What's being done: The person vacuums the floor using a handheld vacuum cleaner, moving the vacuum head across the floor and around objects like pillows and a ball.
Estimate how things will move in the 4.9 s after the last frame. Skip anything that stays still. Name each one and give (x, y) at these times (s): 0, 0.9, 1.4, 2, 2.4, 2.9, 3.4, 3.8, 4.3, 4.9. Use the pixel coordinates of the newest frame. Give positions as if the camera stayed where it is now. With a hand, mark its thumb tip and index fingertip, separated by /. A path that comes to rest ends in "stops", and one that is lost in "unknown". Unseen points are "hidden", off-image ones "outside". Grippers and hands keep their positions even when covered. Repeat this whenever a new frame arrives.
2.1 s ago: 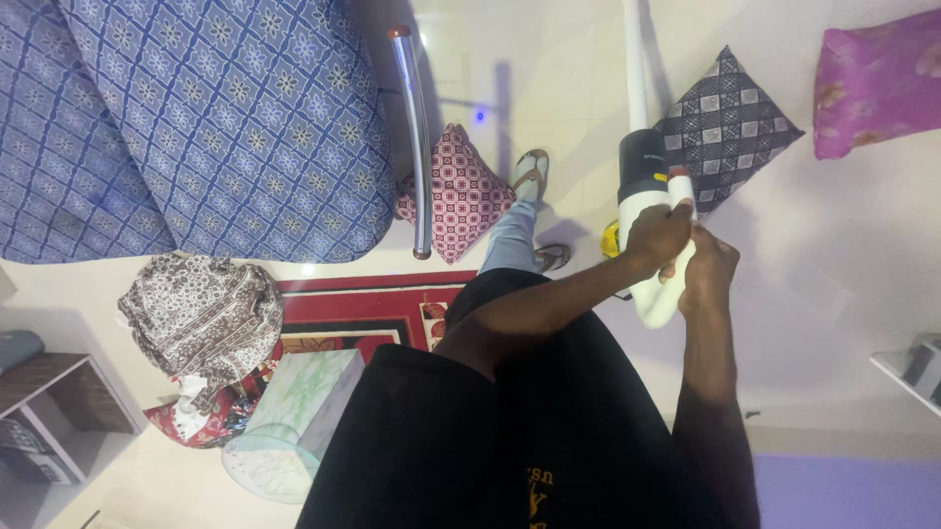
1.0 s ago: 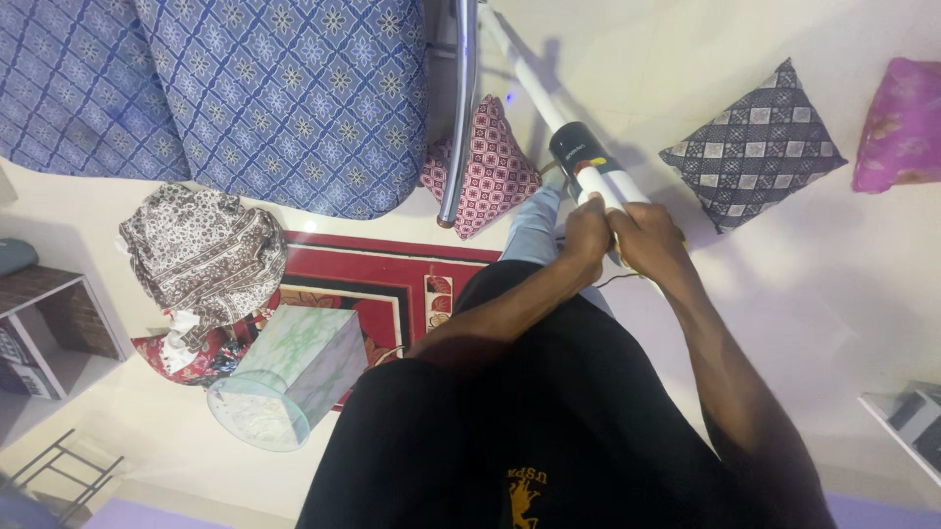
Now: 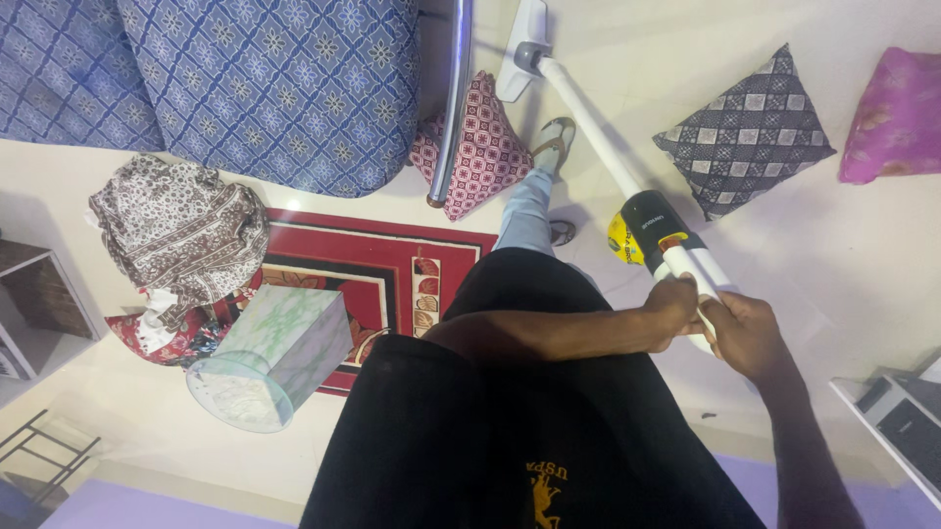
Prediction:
white and black stick vacuum cleaner: (651, 219) (596, 201) (655, 296) (606, 305) (583, 347) (539, 378) (587, 374) (540, 304) (516, 278) (600, 330)
pink geometric-patterned square cushion: (473, 148) (473, 148) (473, 148) (468, 173) (451, 215) (415, 254) stops
left hand: (689, 275)/(698, 283) (626, 242)/(640, 253) (667, 332)/(670, 339) (612, 327)/(620, 329) (608, 365)/(620, 367) (572, 389)/(587, 389) (627, 396)/(638, 403) (575, 311)/(589, 316) (551, 278)/(565, 285) (644, 354)/(660, 356)
right hand: (707, 302)/(691, 308) (649, 269)/(647, 282) (683, 378)/(673, 386) (626, 379)/(626, 372) (604, 427)/(607, 426) (570, 438)/(574, 442) (631, 436)/(626, 440) (582, 349)/(582, 357) (559, 316)/(560, 327) (650, 391)/(649, 404)

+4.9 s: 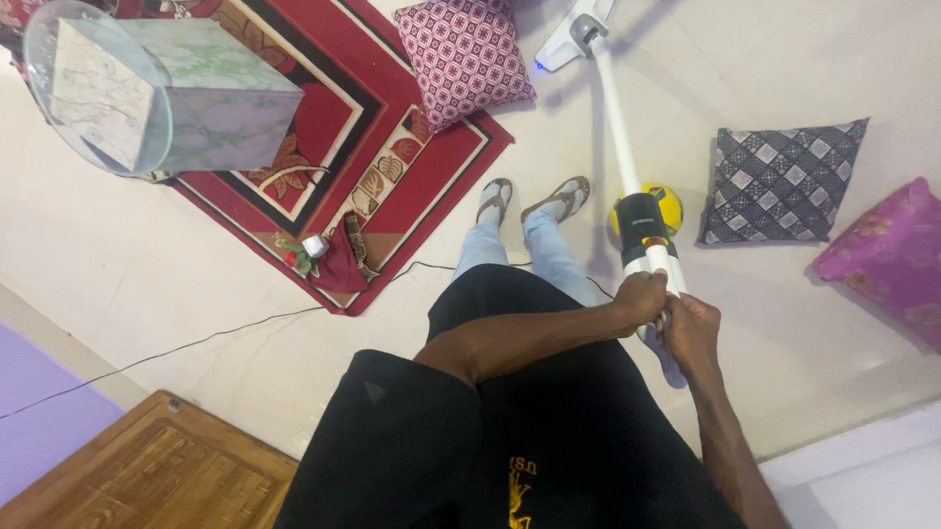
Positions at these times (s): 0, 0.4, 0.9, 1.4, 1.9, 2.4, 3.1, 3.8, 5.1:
white and black stick vacuum cleaner: (640, 220) (594, 215) (558, 223) (518, 239) (568, 254) (584, 238) (581, 229) (542, 180) (385, 95)
pink geometric-patterned square cushion: (463, 57) (454, 66) (433, 85) (341, 106) (341, 66) stops
left hand: (662, 271)/(665, 290) (629, 258)/(637, 277) (592, 280)/(606, 293) (575, 305)/(592, 317) (611, 304)/(623, 321) (610, 273)/(617, 288) (616, 264)/(621, 278) (579, 236)/(591, 250) (431, 116)/(449, 146)
right hand: (668, 297)/(656, 311) (635, 281)/(628, 301) (599, 306)/(592, 315) (589, 336)/(582, 334) (621, 335)/(612, 351) (623, 306)/(612, 318) (620, 292)/(611, 309) (557, 253)/(556, 265) (424, 134)/(419, 150)

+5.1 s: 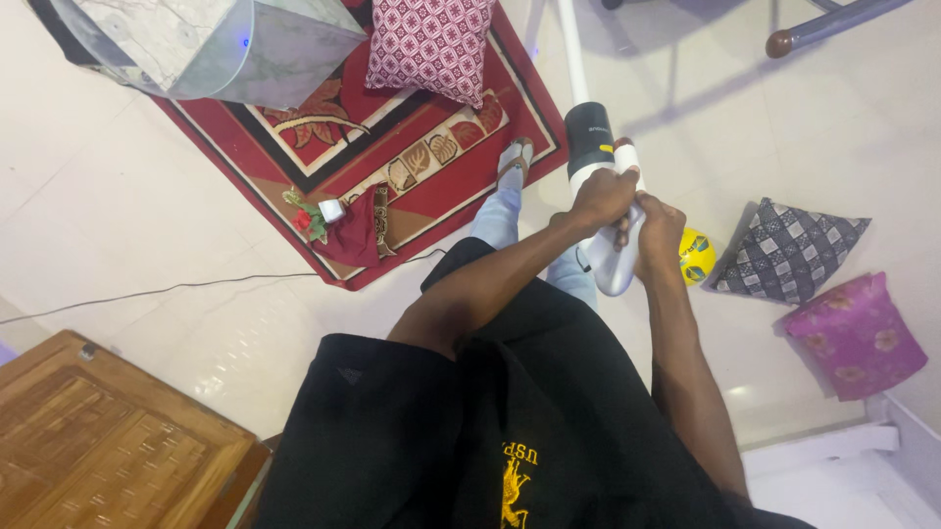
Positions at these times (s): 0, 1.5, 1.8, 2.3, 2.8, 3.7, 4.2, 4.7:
white and black stick vacuum cleaner: (590, 132) (685, 354) (703, 323) (715, 244) (641, 327) (708, 313) (726, 327) (797, 313)
yellow soccer ball: (692, 257) (692, 257) (692, 257) (692, 257) (690, 272) (686, 369) (671, 359) (671, 359)
left hand: (633, 169)/(629, 198) (702, 407)/(680, 413) (713, 368)/(685, 380) (707, 298)/(679, 309) (621, 384)/(590, 384) (675, 346)/(640, 341) (687, 343)/(666, 334) (755, 337)/(719, 332)
right hand: (641, 194)/(626, 206) (712, 433)/(694, 435) (727, 399)/(711, 400) (726, 329)/(709, 328) (625, 402)/(611, 393) (678, 369)/(663, 362) (698, 372)/(681, 367) (773, 363)/(759, 355)

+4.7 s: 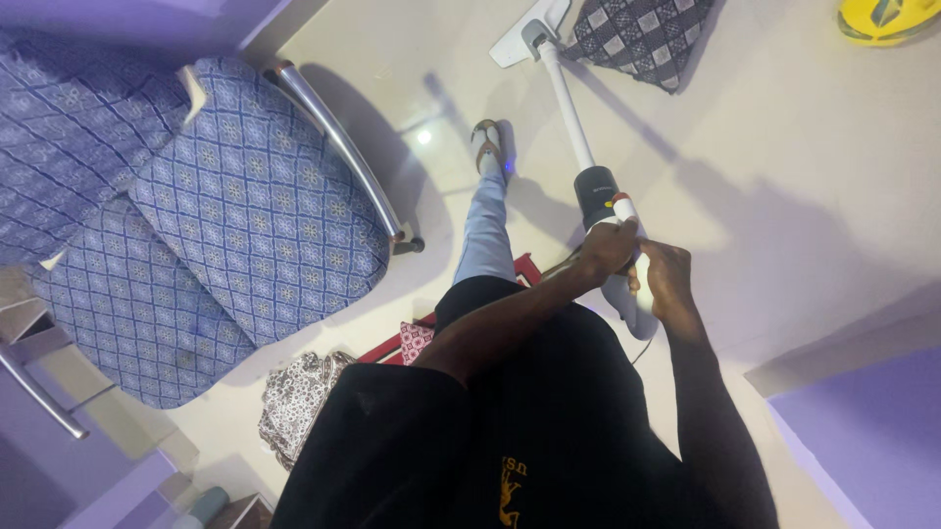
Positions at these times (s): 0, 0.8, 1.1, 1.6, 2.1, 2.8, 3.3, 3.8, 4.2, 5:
white and black stick vacuum cleaner: (597, 191) (488, 3) (535, 43) (627, 168) (655, 150) (648, 109) (639, 226) (622, 142) (586, 29) outside
black and white checkered cushion: (644, 32) (644, 32) (644, 32) (714, 50) (732, 80) (737, 72) stops
left hand: (633, 218)/(633, 243) (537, 31)/(544, 73) (589, 80)/(589, 117) (652, 267)/(664, 251) (680, 232)/(677, 225) (682, 190)/(681, 186) (682, 298)/(674, 324) (655, 230)/(655, 229) (626, 79)/(624, 101) (616, 2)/(615, 47)
right hand: (639, 239)/(630, 252) (535, 36)/(525, 57) (587, 87)/(577, 103) (676, 232)/(654, 234) (696, 216)/(675, 226) (702, 176)/(679, 187) (688, 298)/(667, 303) (667, 207)/(653, 215) (630, 76)/(615, 91) (624, 15)/(613, 33)

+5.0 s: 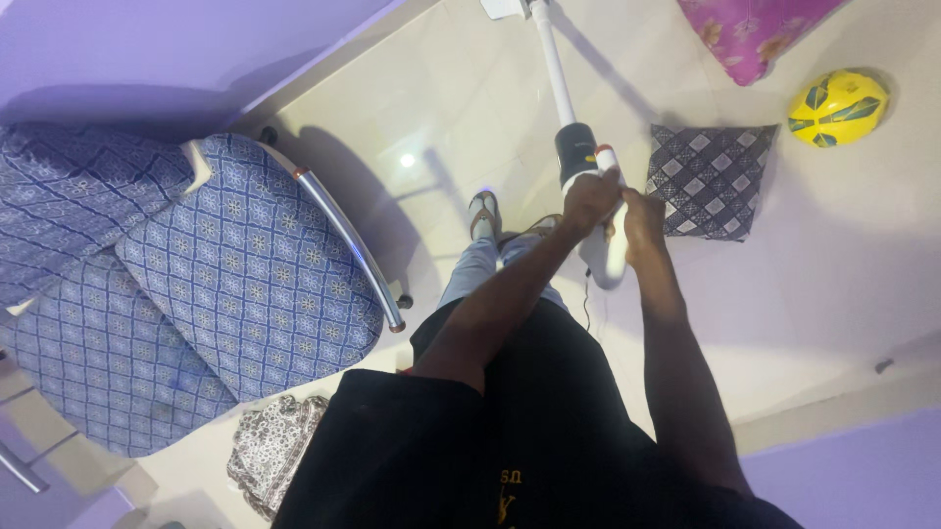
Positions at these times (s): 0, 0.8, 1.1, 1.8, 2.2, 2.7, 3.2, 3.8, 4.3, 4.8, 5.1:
white and black stick vacuum cleaner: (576, 148) (525, 165) (502, 149) (582, 235) (625, 273) (645, 198) (685, 79) (670, 38) (673, 62) (676, 27) (671, 34)
left hand: (615, 170)/(610, 199) (562, 186)/(565, 207) (541, 165)/(537, 185) (626, 295)/(623, 292) (652, 337)/(650, 335) (681, 252)/(670, 271) (727, 138)/(714, 169) (710, 87)/(697, 130) (703, 122)/(691, 152) (705, 68)/(696, 106) (708, 74)/(696, 112)
right hand: (622, 191)/(611, 199) (568, 201)/(560, 216) (544, 181)/(536, 197) (637, 300)/(618, 308) (671, 350)/(650, 350) (700, 267)/(677, 267) (741, 141)/(725, 151) (724, 110)/(705, 123) (723, 129)/(707, 132) (715, 85)/(698, 91) (719, 88)/(701, 97)

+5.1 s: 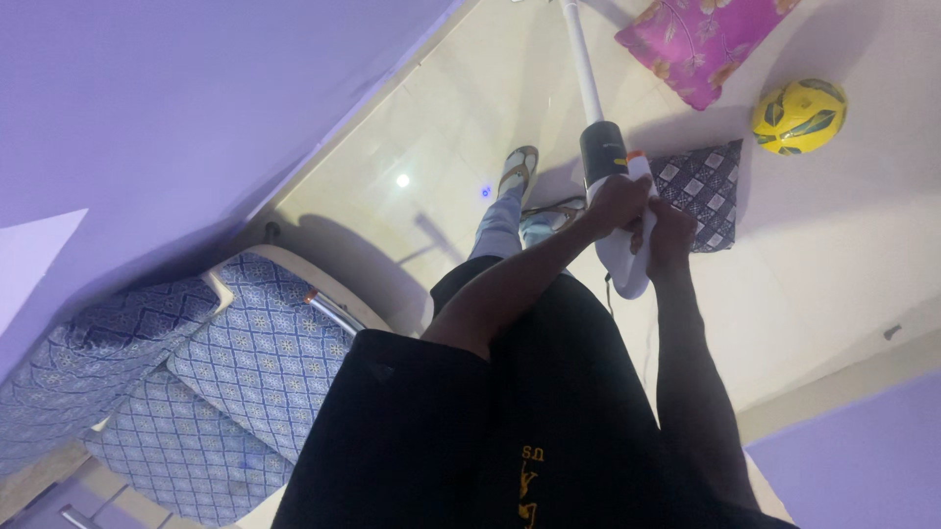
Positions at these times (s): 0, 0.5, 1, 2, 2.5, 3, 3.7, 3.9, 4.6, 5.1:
white and black stick vacuum cleaner: (603, 148) (623, 157) (607, 191) (635, 249) (615, 162) (619, 178) (618, 254) (593, 243) (602, 225) (658, 269)
left hand: (644, 173)/(641, 202) (664, 192)/(659, 226) (656, 254)/(652, 241) (671, 315)/(666, 310) (654, 234)/(648, 211) (658, 232)/(653, 235) (675, 295)/(678, 313) (657, 287)/(647, 282) (662, 298)/(651, 266) (704, 359)/(698, 328)
right hand: (650, 201)/(636, 210) (674, 217)/(657, 225) (658, 257)/(648, 266) (680, 326)/(668, 329) (664, 221)/(649, 231) (669, 247)/(652, 252) (690, 309)/(694, 333) (662, 290)/(663, 308) (667, 286)/(657, 299) (720, 344)/(706, 347)

